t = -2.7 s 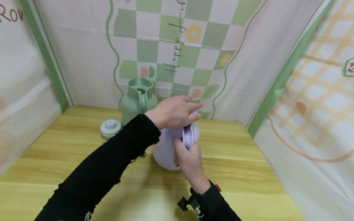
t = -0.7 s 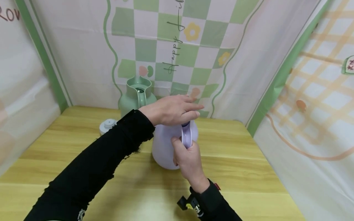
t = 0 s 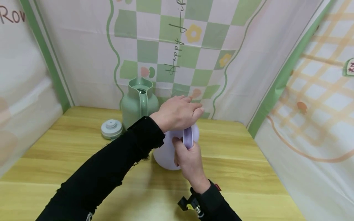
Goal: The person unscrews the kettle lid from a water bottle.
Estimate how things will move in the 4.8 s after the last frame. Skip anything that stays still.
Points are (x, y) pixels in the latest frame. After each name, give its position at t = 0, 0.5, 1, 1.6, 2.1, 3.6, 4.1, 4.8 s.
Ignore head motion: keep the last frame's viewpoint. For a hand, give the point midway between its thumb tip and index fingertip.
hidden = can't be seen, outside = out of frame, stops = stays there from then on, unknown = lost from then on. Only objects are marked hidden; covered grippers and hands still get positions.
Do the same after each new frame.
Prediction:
left hand: (209, 107) (210, 104) (212, 106) (210, 115) (212, 111) (210, 112) stops

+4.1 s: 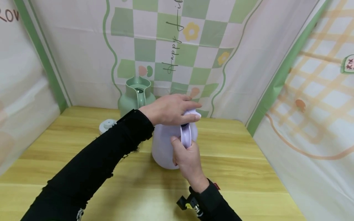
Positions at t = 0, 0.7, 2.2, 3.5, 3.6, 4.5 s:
lavender thermos kettle: (174, 138) (174, 138) (175, 138) (178, 134) (179, 133) (187, 128)
lavender and white kettle lid: (186, 113) (187, 111) (184, 97) (173, 92) (173, 93) (169, 105)
left hand: (207, 112) (206, 111) (202, 89) (175, 74) (174, 75) (165, 88)
right hand: (183, 146) (183, 147) (183, 147) (187, 145) (188, 144) (199, 135)

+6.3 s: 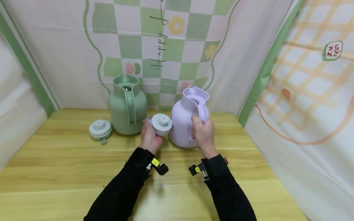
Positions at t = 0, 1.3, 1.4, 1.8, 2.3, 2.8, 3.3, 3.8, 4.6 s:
left hand: (156, 119) (155, 127) (155, 128) (157, 132) (155, 131) (157, 132) (160, 132) (163, 134) (168, 135)

